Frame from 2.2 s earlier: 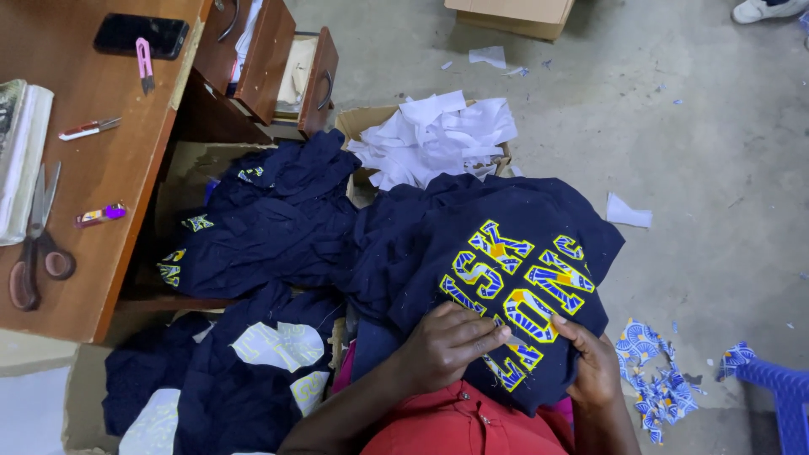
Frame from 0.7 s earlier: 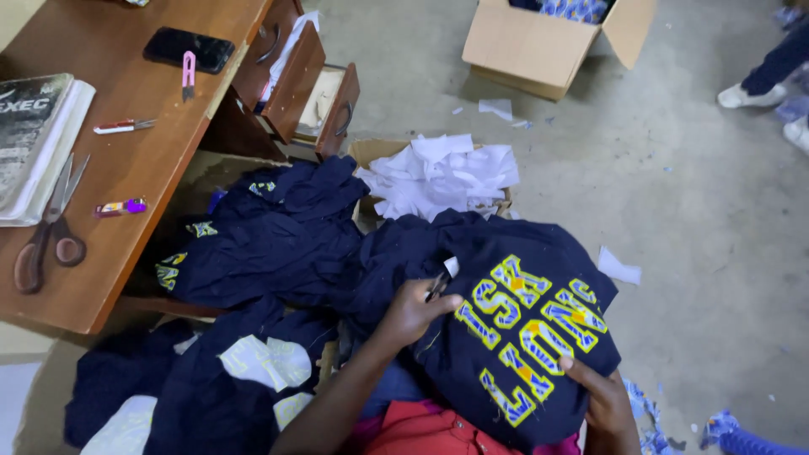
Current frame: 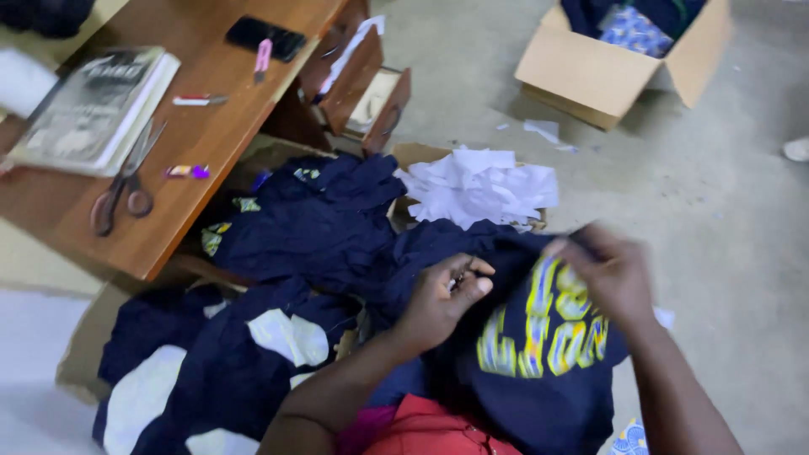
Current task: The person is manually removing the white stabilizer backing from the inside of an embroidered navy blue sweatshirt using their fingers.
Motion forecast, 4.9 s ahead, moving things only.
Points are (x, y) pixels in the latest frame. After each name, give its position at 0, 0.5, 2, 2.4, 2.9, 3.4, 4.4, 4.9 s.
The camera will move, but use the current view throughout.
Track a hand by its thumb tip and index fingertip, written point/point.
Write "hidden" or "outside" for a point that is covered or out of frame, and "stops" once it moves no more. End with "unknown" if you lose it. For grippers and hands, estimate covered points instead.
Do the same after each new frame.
navy sweatshirt with ISK LIONS lettering: (518, 322) (544, 266) (523, 303) (529, 316) (533, 316) (533, 316) (524, 317) (522, 320)
small metal thread snips: (456, 281) (441, 301) (544, 351) (556, 359) (527, 337) (545, 351) (530, 356) (475, 264)
left hand: (490, 286)/(493, 278) (472, 299)/(479, 291) (531, 358)/(546, 312) (538, 365)/(555, 352) (528, 342)/(556, 341) (534, 347)/(554, 345) (520, 344)/(553, 349) (473, 267)/(479, 256)
right hand: (571, 252)/(582, 254) (642, 324)/(626, 332) (565, 373)/(563, 332) (587, 348)/(574, 333) (584, 361)/(572, 368) (577, 365)/(573, 380) (556, 368)/(549, 376) (564, 366)/(560, 372)

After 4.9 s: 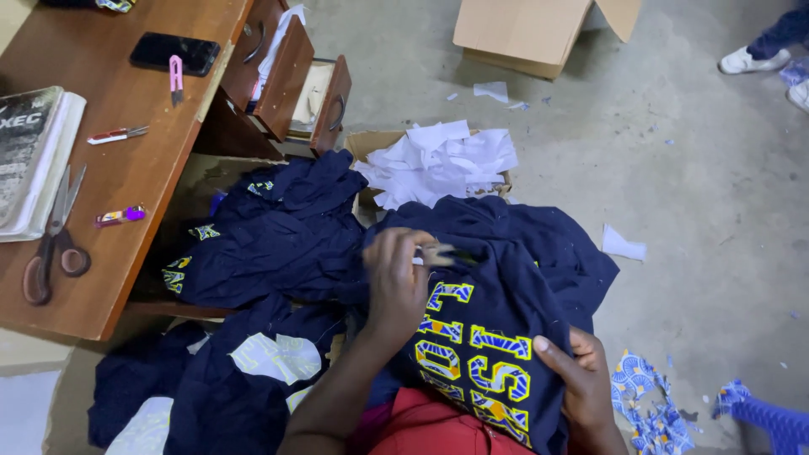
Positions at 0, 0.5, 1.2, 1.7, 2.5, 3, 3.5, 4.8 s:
small metal thread snips: (432, 255) (477, 334) (507, 342) (478, 343) (489, 347) (484, 340) (482, 347) (495, 350)
left hand: (431, 258)/(436, 246) (476, 354)/(475, 311) (500, 359)/(501, 323) (482, 358)/(474, 328) (486, 360)/(480, 331) (487, 354)/(477, 328) (481, 359)/(474, 333) (492, 368)/(486, 342)
right hand: (536, 340)/(534, 346) (558, 328)/(544, 313) (558, 337)/(543, 328) (573, 334)/(528, 324) (579, 340)/(537, 319) (569, 333)/(518, 320) (580, 343)/(537, 320) (588, 352)/(550, 324)

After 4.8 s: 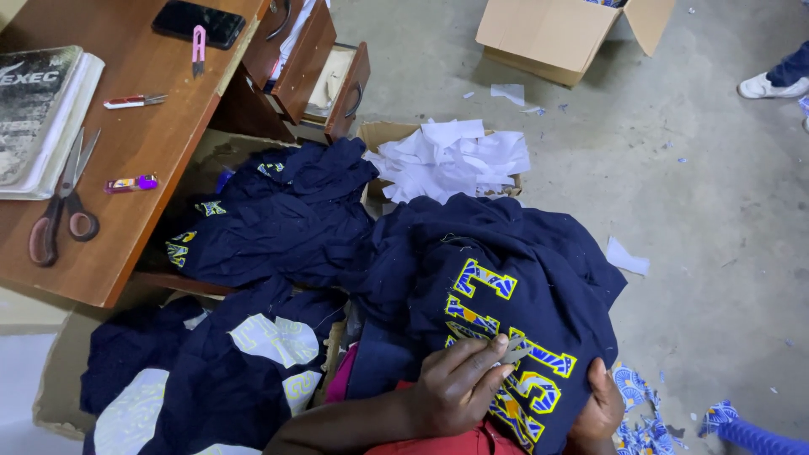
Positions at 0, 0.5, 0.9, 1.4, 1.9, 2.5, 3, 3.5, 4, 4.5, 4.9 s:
small metal thread snips: (512, 350) (527, 366) (503, 342) (509, 348) (513, 347) (510, 342) (505, 345) (497, 326) (525, 356) stops
left hand: (506, 367)/(504, 341) (514, 376)/(519, 353) (501, 359)/(496, 333) (506, 364)/(502, 338) (509, 361)/(506, 337) (504, 354)/(504, 330) (500, 356)/(502, 332) (498, 343)/(494, 313) (520, 366)/(527, 343) (521, 365)/(524, 338) (519, 363)/(520, 339)
right hand: (599, 361)/(561, 329) (600, 361)/(565, 329) (600, 358)/(553, 330) (604, 370)/(570, 334) (607, 367)/(566, 332) (610, 346)/(557, 317) (609, 348)/(554, 322) (601, 340)/(552, 314) (562, 322)/(563, 307) (560, 324)/(559, 306) (562, 325)/(556, 305)

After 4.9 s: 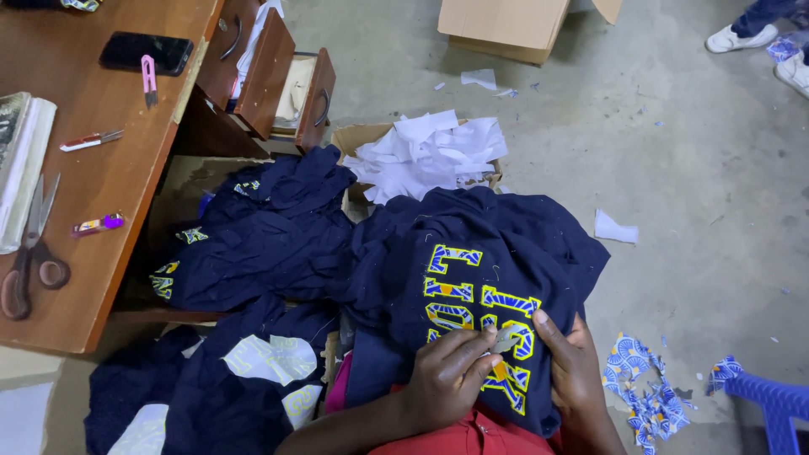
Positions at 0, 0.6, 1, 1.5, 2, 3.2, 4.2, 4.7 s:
small metal thread snips: (499, 341) (498, 326) (510, 350) (483, 336) (493, 342) (493, 331) (483, 338) (482, 331)
left hand: (496, 355)/(494, 330) (496, 341)/(492, 315) (505, 357)/(511, 338) (477, 335)/(489, 324) (492, 342)/(498, 328) (486, 333)/(495, 327) (479, 335)/(485, 328) (477, 329)/(481, 317)
right hand: (536, 310)/(531, 289) (552, 318)/(537, 281) (550, 321)/(551, 292) (573, 309)/(540, 296) (569, 306)/(530, 299) (564, 318)/(535, 303) (545, 330)/(541, 307) (548, 334)/(546, 309)

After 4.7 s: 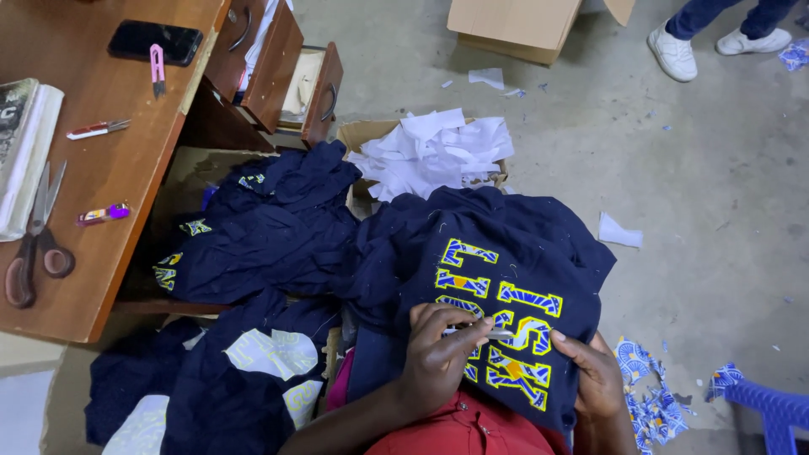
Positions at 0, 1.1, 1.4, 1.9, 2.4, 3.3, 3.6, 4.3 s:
small metal thread snips: (490, 332) (496, 334) (503, 341) (498, 336) (507, 331) (420, 236) (428, 244) (487, 382)
left hand: (485, 331)/(491, 319) (490, 329)/(500, 323) (498, 344)/(503, 327) (498, 337)/(504, 327) (503, 334)/(508, 320) (426, 255)/(431, 225) (421, 268)/(423, 234) (491, 378)/(509, 359)
right hand: (554, 338)/(553, 312) (552, 332)/(548, 307) (565, 313)/(558, 298) (557, 314)/(554, 300) (557, 318)/(547, 293) (525, 340)/(533, 315) (528, 330)/(538, 304) (518, 343)/(499, 355)

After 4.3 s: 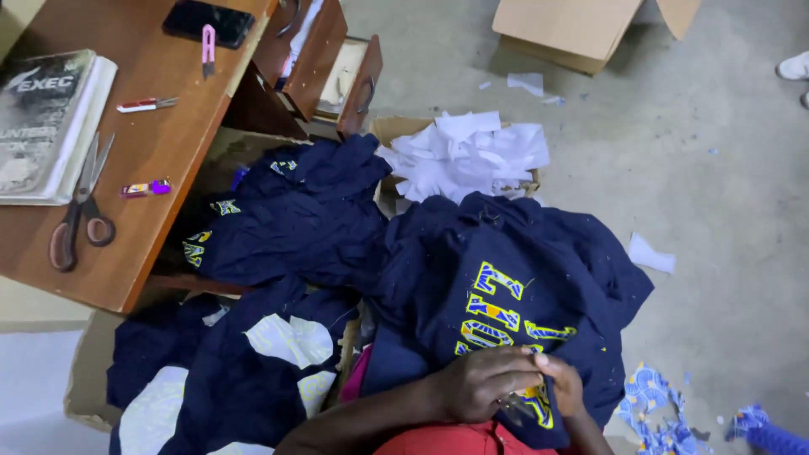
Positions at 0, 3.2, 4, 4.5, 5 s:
small metal thread snips: (516, 398) (497, 315) (501, 324) (510, 319) (505, 311)
left hand: (521, 395)/(540, 377) (485, 326)/(493, 300) (485, 330)/(496, 304) (496, 332)/(509, 307) (493, 324)/(509, 298)

